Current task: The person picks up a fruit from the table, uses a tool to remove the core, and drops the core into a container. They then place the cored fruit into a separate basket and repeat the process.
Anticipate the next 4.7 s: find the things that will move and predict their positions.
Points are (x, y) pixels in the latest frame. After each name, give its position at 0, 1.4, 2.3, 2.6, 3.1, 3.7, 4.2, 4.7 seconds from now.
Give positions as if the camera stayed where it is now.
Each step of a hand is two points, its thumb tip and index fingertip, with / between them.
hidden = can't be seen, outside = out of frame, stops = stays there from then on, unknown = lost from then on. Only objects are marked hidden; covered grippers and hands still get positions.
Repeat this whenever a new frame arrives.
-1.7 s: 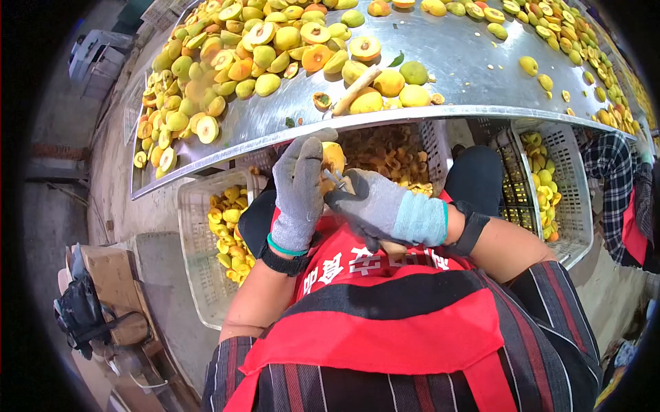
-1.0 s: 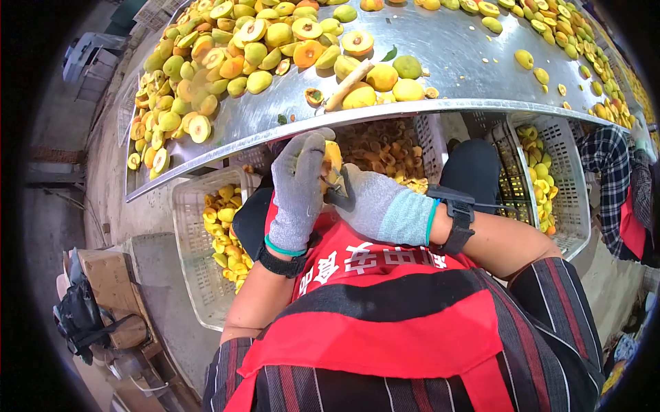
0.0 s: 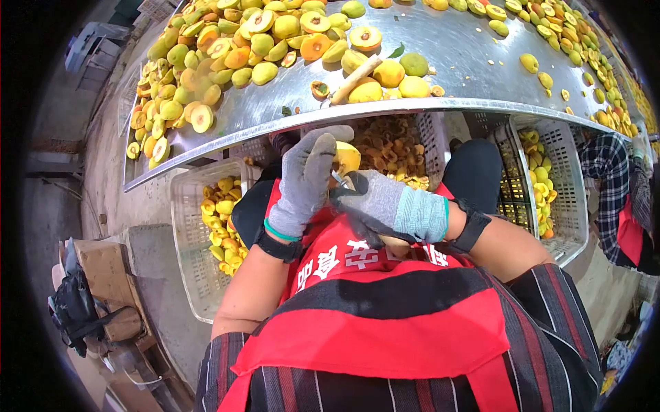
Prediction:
wooden-handled coring tool: (369, 214) (389, 190) (385, 186) (369, 191) (347, 166) (341, 164) (365, 208) (379, 198)
yellow peach half: (202, 118) (202, 118) (318, 149) (327, 153) (319, 157) (315, 152) (334, 158) (342, 159)
left hand: (324, 138)/(345, 136) (189, 126)/(178, 124) (309, 146)/(316, 125) (297, 145)/(325, 122) (299, 157)/(316, 122) (297, 150)/(309, 122) (321, 140)/(338, 133) (356, 150)/(355, 143)
right hand: (328, 199)/(343, 217) (386, 143)/(374, 195) (374, 159)/(358, 175) (346, 181)/(349, 192) (345, 197)/(338, 181) (336, 183)/(342, 172) (335, 201)/(340, 191) (353, 201)/(360, 194)

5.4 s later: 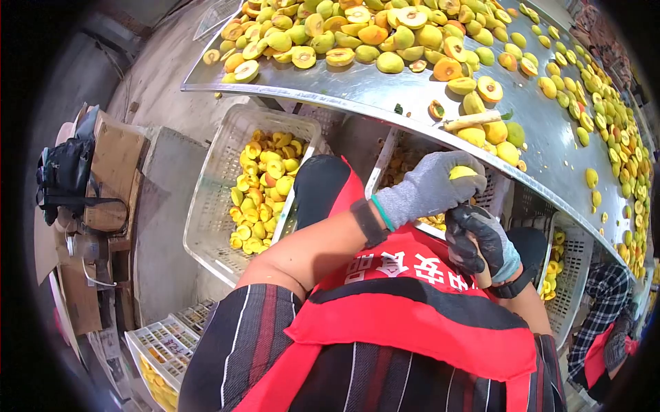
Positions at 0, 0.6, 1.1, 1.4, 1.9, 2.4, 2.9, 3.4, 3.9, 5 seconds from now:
wooden-handled coring tool: (473, 249) (493, 239) (498, 244) (502, 245) (501, 245) (498, 245) (516, 182) (494, 195) (477, 189) (505, 241)
wooden-handled coring tool: (469, 121) (469, 121) (469, 121) (474, 113) (484, 96) (519, 125) stops
yellow peach half: (463, 174) (443, 164) hidden hidden hidden hidden hidden hidden hidden hidden
yellow peach half: (471, 136) (471, 136) (471, 136) (480, 136) (470, 127) (474, 129) (473, 134) (480, 148) (471, 167) (478, 159)
left hand: (479, 185)/(480, 180) (424, 125)/(462, 147) (448, 110)/(446, 95) (493, 145)/(486, 134) (481, 146)/(479, 117) (486, 145)/(481, 110) (475, 102)/(510, 123) (499, 137)/(501, 126) (499, 153)/(498, 153) (488, 129)/(506, 148)
right hand: (462, 211)/(457, 230) (495, 205)/(488, 225) (501, 211)/(491, 228) (504, 215)/(494, 230) (504, 215)/(494, 230) (504, 212)/(492, 227) (512, 188)/(506, 179) (493, 182)/(482, 176) (469, 199)/(469, 194) (502, 213)/(486, 223)

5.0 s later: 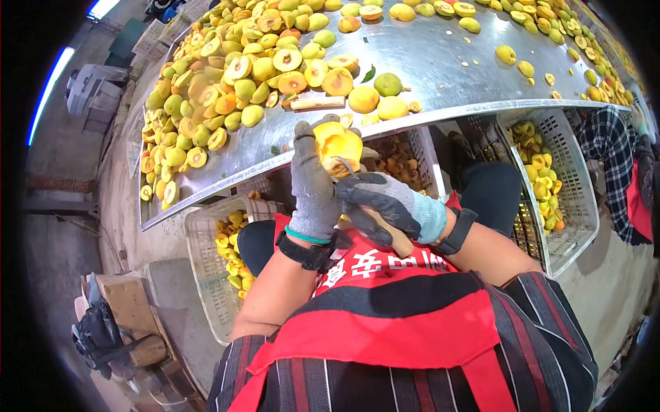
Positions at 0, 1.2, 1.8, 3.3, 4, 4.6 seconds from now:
wooden-handled coring tool: (377, 214) (418, 191) (424, 177) (360, 176) (359, 188) (359, 199)
orange-yellow peach half: (363, 99) (364, 105) (367, 95) (340, 165) (353, 165) (350, 176)
left hand: (302, 129)/(340, 124) (359, 96)/(348, 83) (355, 81)/(366, 74) (319, 141)/(344, 135) (341, 150)/(353, 142) (359, 160)/(368, 169)
right hand: (347, 196)/(346, 212) (409, 160)/(397, 186) (419, 140)/(402, 159) (357, 193)/(366, 177) (358, 201)/(368, 188) (353, 212)/(364, 202)

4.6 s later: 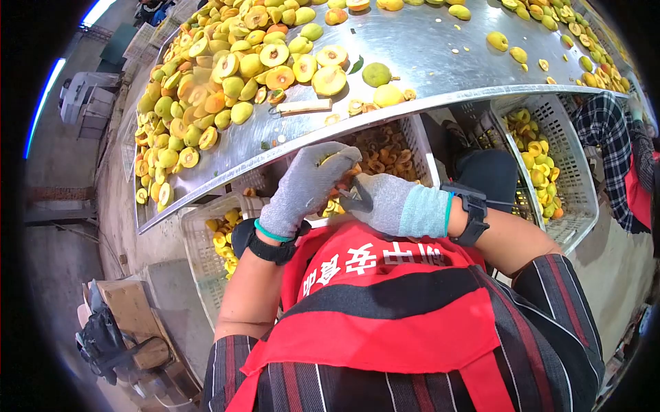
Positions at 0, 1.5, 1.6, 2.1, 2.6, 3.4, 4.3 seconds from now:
wooden-handled coring tool: (349, 191) (417, 178) (416, 176) (412, 179) (422, 172) (387, 151) (352, 167)
yellow peach half: (389, 96) (397, 91) (395, 92) (385, 96) (352, 72) (336, 130) (343, 152)
left hand: (346, 151)/(356, 160) (390, 102)/(392, 85) (388, 102)/(392, 84) (383, 107)/(386, 87) (327, 60)/(353, 63) (298, 115)/(346, 106) (332, 129)/(348, 126)
right hand: (342, 205)/(354, 194) (402, 150)/(400, 168) (403, 146)/(396, 163) (401, 146)/(394, 165) (413, 142)/(402, 158) (373, 167)/(364, 149) (351, 190)/(351, 178)

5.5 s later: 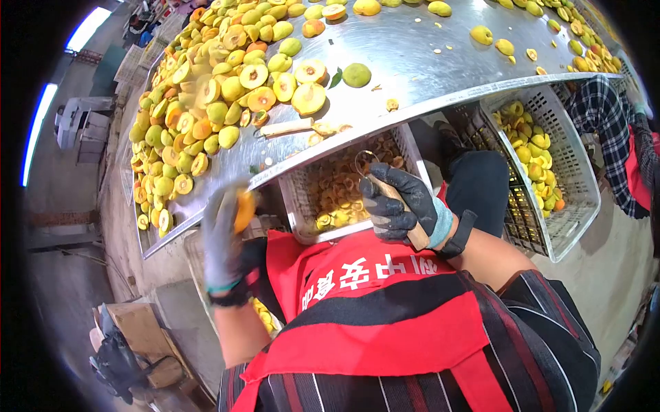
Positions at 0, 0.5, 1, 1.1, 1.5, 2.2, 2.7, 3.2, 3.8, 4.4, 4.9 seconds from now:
wooden-handled coring tool: (395, 202) (394, 192) (372, 156) (366, 158) (348, 169) (336, 189) (364, 232) (363, 235) (368, 239) (369, 244) (351, 243)
yellow peach half: (308, 99) (311, 96) (320, 120) (316, 132) (317, 160) (305, 174) (310, 186) (316, 188) (326, 186) (336, 178) (322, 175)
left hand: (246, 202)/(239, 188) (314, 97)/(293, 91) (336, 133)/(316, 103) (329, 145)/(308, 113) (320, 170)/(312, 133) (312, 175)/(301, 143) (310, 171)/(321, 159) (320, 172)/(335, 163) (316, 167)/(340, 163) (303, 165)/(330, 143) (286, 169)/(318, 146)
right hand: (381, 164)/(375, 190) (381, 162)/(375, 185) (362, 163)/(362, 158) (355, 171)/(358, 155) (340, 187)/(343, 168) (324, 204)/(326, 190) (317, 227)/(327, 225) (319, 228)/(332, 239) (323, 216)/(334, 235) (334, 206)/(336, 231) (330, 206)/(328, 234)

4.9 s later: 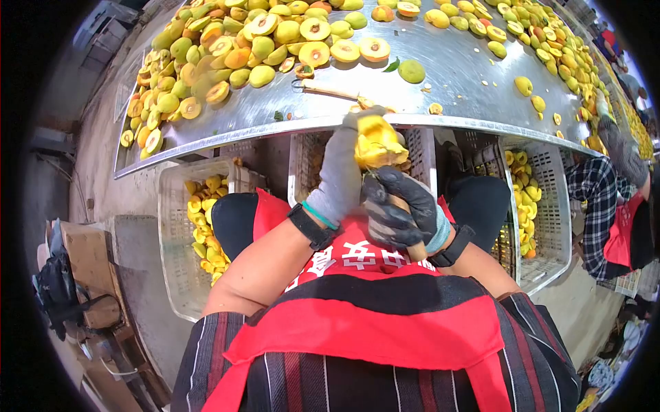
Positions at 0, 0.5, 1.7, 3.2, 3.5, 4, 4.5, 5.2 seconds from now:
wooden-handled coring tool: (400, 212) (394, 200) (374, 163) (360, 198) (373, 204) (390, 187) (392, 191) (389, 167)
yellow peach half: (376, 141) (243, 150) hidden hidden hidden hidden hidden hidden
yellow peach half: (262, 75) (262, 75) (296, 99) (334, 142) (337, 134) (350, 124) hidden hidden
left hand: (354, 119)/(381, 114) (210, 135)/(244, 120) (271, 94)/(303, 71) (320, 113)/(343, 112) (312, 107)/(339, 102) (321, 97)/(354, 96) (177, 161)/(182, 156) (284, 111)/(289, 87)
right hand: (389, 171)/(381, 196) (386, 159)/(371, 185) (354, 152)/(352, 161) (324, 178)/(335, 203) (335, 164)/(334, 198) (376, 143)/(370, 174) (373, 169)/(372, 187) (381, 131)/(364, 159)

